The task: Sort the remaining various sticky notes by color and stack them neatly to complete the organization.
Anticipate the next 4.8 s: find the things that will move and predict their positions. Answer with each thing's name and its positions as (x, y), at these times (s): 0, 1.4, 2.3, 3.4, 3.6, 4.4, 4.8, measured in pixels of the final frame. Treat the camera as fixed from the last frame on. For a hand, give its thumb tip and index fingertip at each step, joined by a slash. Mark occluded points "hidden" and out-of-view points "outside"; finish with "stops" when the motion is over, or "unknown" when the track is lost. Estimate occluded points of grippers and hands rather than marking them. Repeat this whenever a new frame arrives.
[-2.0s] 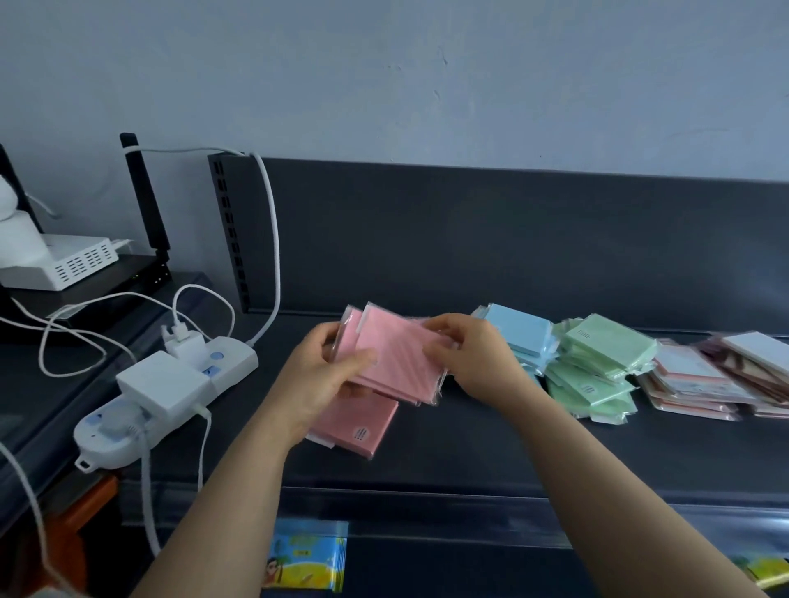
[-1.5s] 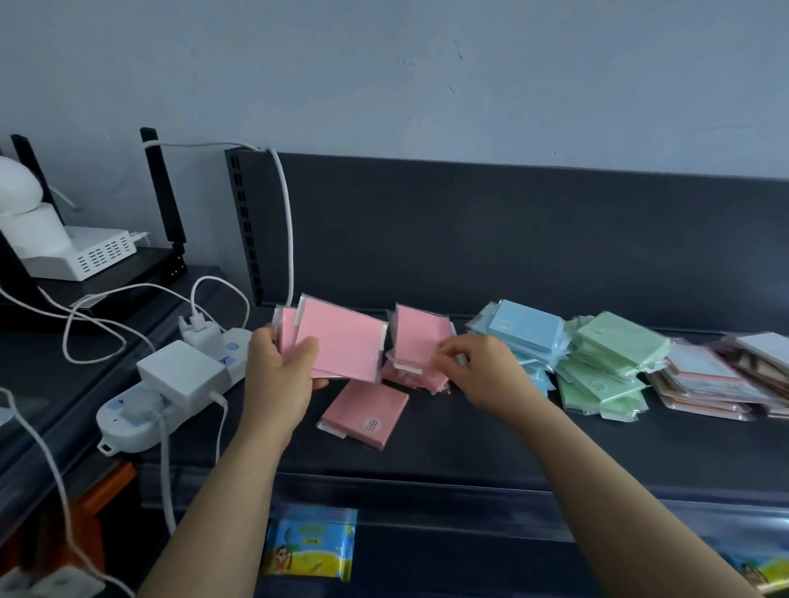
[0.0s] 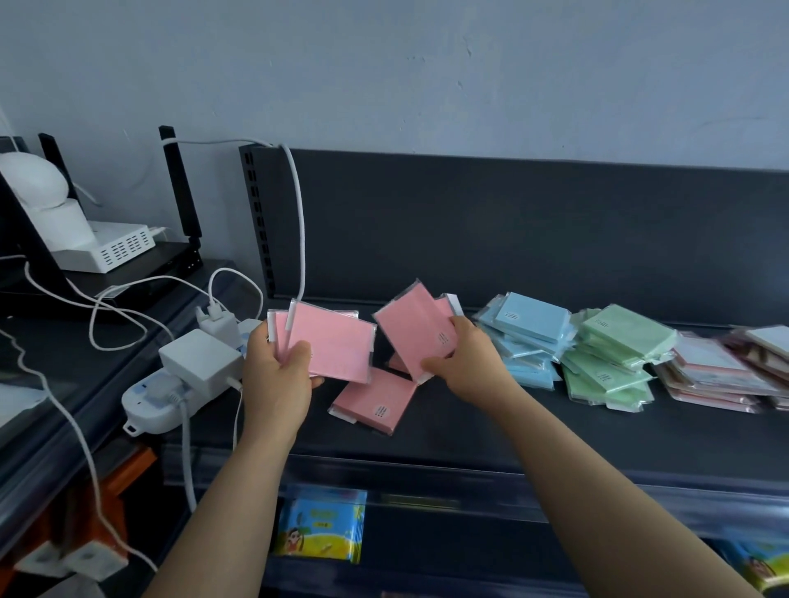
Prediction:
stack of large pink sticky note packs: (327, 342) (399, 344) (353, 325) (373, 336) (430, 367) (494, 393) (472, 363)
large pink sticky note pack: (417, 329) (440, 328) hidden hidden hidden hidden hidden
large pink sticky note pack: hidden hidden (432, 337) (428, 355) hidden hidden hidden
left hand: (298, 341)/(289, 317) (408, 360)/(392, 322) (322, 304)/(327, 313) (361, 323)/(370, 329) (411, 353)/(403, 340) (469, 398)/(457, 351) (439, 369)/(433, 336)
right hand: (424, 361)/(441, 326) (451, 326)/(472, 300) (456, 345)/(451, 333) (439, 345)/(442, 326) (436, 349)/(451, 308) (515, 408)/(520, 354) (500, 370)/(505, 330)

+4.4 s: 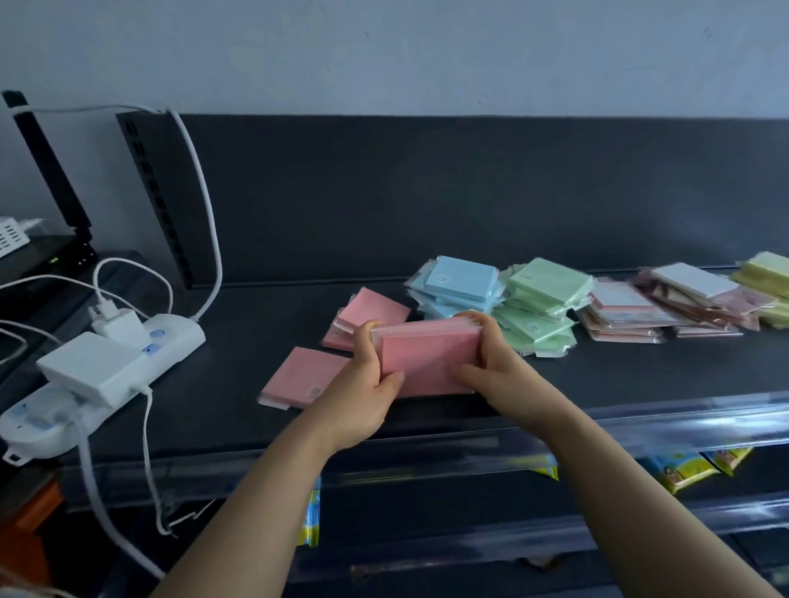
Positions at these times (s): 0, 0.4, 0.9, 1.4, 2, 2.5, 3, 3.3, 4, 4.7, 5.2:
stack of large pink sticky note packs: (428, 358) (401, 331) (330, 258) (337, 270) (335, 277) (337, 267) (335, 265) (335, 264) (329, 260) stops
square pink sticky note pack: (374, 312) (374, 312) (374, 312) (374, 312) (374, 312) (374, 312) (374, 312) (374, 312) (374, 312) (365, 324) (406, 334)
small pink sticky note pack: hidden hidden hidden hidden hidden hidden hidden hidden hidden (315, 292) (304, 312)
left hand: (403, 366)/(388, 320) (370, 341)/(360, 307) (301, 262)/(284, 241) (312, 272)/(303, 257) (317, 281)/(307, 264) (320, 285)/(305, 259) (325, 280)/(299, 254) (326, 282)/(297, 254) (330, 283)/(310, 262) (348, 336)/(329, 313) (319, 329)/(328, 319)
right hand: (450, 369)/(451, 316) (431, 334)/(432, 293) (365, 258)/(360, 234) (373, 271)/(372, 258) (377, 282)/(364, 277) (379, 276)/(371, 264) (357, 269)/(367, 260) (356, 269)/(371, 257) (367, 258)/(361, 245) (390, 343)/(372, 318) (419, 340)/(414, 315)

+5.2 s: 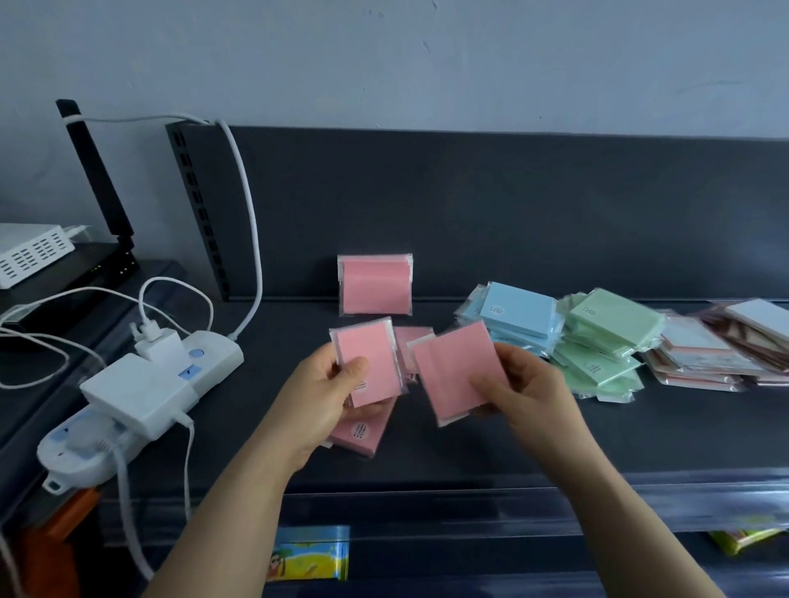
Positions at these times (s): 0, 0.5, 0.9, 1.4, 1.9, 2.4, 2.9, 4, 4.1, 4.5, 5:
square pink sticky note packs: (362, 428) (362, 428) (359, 414) (348, 365) (381, 334) (328, 319) (313, 328) (376, 309) (376, 307) (380, 302) (378, 301)
square pink sticky note pack: (460, 371) (495, 381) (450, 377) (433, 360) (409, 338) hidden hidden hidden hidden hidden hidden
small pink sticky note pack: (369, 361) (432, 430) stops
small pink sticky note packs: (413, 345) (413, 345) (413, 345) (413, 345) (413, 346) (412, 346) (393, 370) (396, 385) stops
left hand: (366, 361)/(376, 349) (376, 391)/(353, 370) (374, 438)/(330, 421) (338, 378)/(330, 360) (372, 355)/(373, 334) (303, 322)/(297, 303) (283, 318)/(283, 304) (353, 319)/(352, 295) (355, 317)/(357, 298) (365, 306)/(360, 292) (367, 308)/(340, 289)
right hand: (474, 378)/(469, 351) (502, 356)/(497, 363) (465, 355)/(455, 365) (441, 379)/(445, 328) (415, 341)/(415, 371) (424, 362)/(417, 362) (391, 390)/(394, 338) (397, 318)/(408, 288) (398, 312)/(405, 290) (403, 314)/(404, 313) (393, 328)/(397, 331)

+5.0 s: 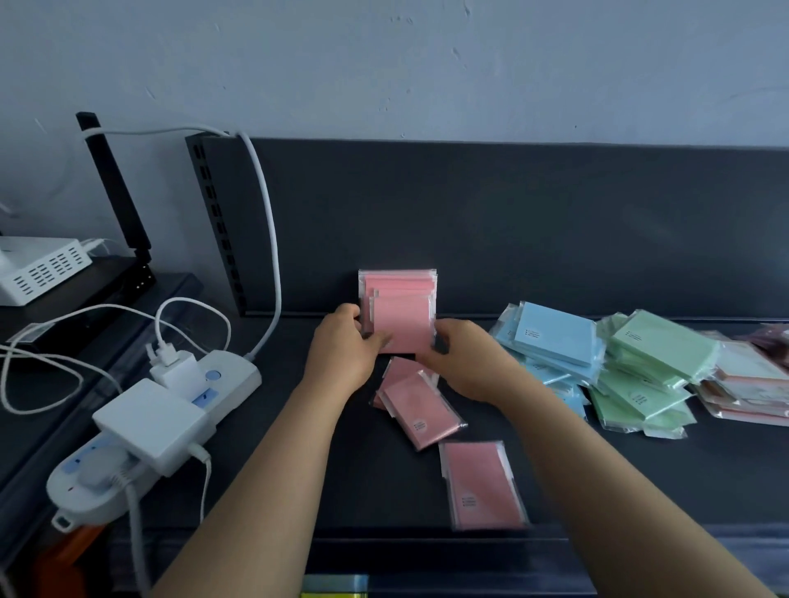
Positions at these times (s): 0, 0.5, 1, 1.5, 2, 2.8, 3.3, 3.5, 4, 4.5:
small pink sticky note pack: (483, 485) (496, 493) (457, 448) hidden hidden hidden hidden hidden hidden hidden
small pink sticky note packs: (422, 409) (410, 404) (411, 406) (340, 394) (340, 381) (394, 383) (413, 359) (408, 346) (403, 355) (400, 333)
small pink sticky note pack: (399, 375) (401, 378) (403, 380) (404, 383) (416, 374) hidden hidden hidden hidden hidden
left hand: (391, 328)/(362, 307) (421, 427)/(389, 387) (395, 411)/(416, 415) (310, 386)/(315, 382) (314, 380)/(318, 374) (383, 363)/(382, 348) (386, 365)/(382, 353) (382, 349)/(374, 338) (391, 348)/(375, 336) (386, 349)/(374, 327)
right hand: (420, 351)/(423, 354) (486, 530)/(488, 437) (461, 440)/(458, 412) (418, 399)/(425, 355) (425, 378)/(423, 361) (395, 375)/(404, 333) (433, 373)/(431, 345) (426, 355)/(426, 339) (414, 360)/(421, 330) (415, 345)/(426, 324)

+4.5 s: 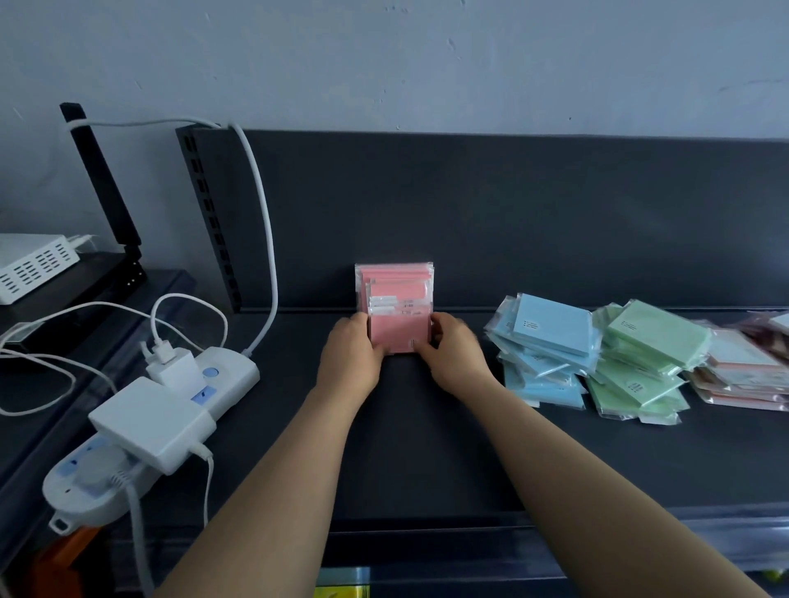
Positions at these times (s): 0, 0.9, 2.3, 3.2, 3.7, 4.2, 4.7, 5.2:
square blue sticky note pack: hidden hidden (508, 428) (476, 454) stops
stack of large blue sticky note packs: hidden hidden (572, 410) (460, 346) (462, 348) (453, 363) (442, 368) (439, 359)
square blue sticky note pack: hidden hidden hidden (554, 340) (586, 442) (589, 452) (594, 468) (594, 468)
large blue sticky note pack: hidden hidden hidden hidden (561, 344) (561, 344) (543, 342) (549, 361)
left hand: (385, 343)/(372, 321) (396, 311)/(381, 284) (498, 437)/(500, 400) (437, 345)/(437, 327) (438, 348)/(438, 330) (427, 362)/(427, 346) (416, 362)/(414, 344) (408, 349)/(418, 336)
right hand: (413, 339)/(424, 317) (449, 320)/(439, 293) (589, 410)/(580, 373) (583, 376)/(565, 363) (615, 473)/(590, 458) (586, 464)/(565, 433) (550, 365)/(537, 347) (569, 358)/(564, 361)

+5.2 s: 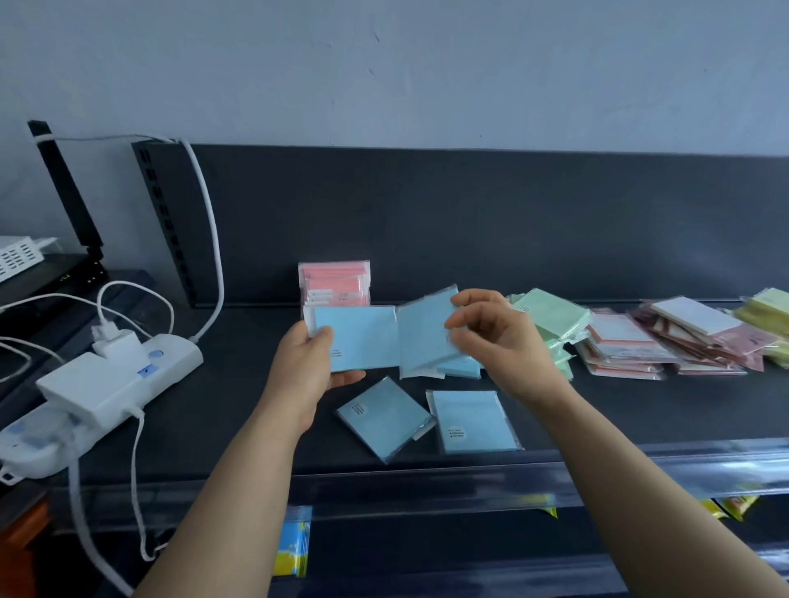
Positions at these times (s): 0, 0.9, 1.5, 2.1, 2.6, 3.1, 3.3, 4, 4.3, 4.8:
stack of large blue sticky note packs: (354, 337) (351, 332) (368, 327) (347, 330) (347, 335) (332, 336) (322, 335) (320, 340) (330, 344) (345, 339)
large blue sticky note pack: hidden (442, 320) (408, 312) hidden hidden hidden hidden hidden hidden hidden
small blue sticky note pack: hidden hidden hidden (445, 328) (441, 337) (429, 346) (430, 340) (370, 392) stops
large blue sticky note pack: hidden hidden hidden hidden hidden hidden hidden (447, 333) (445, 343) (446, 309)
left hand: (325, 327)/(336, 317) (325, 317)/(338, 321) (340, 317)/(359, 308) (320, 341)/(325, 312) (319, 340)/(319, 313) (304, 342)/(302, 316) (293, 343)/(292, 317) (286, 343)/(280, 319) (299, 345)/(294, 322) (315, 331)/(309, 316)
right hand: (453, 329)/(445, 330) (458, 345)/(464, 340) (432, 340)/(418, 322) (458, 343)/(461, 332) (440, 369)/(446, 333) (431, 376)/(438, 333) (437, 368)/(442, 322) (446, 365)/(439, 355) (446, 359)/(472, 334) (484, 311)/(481, 299)

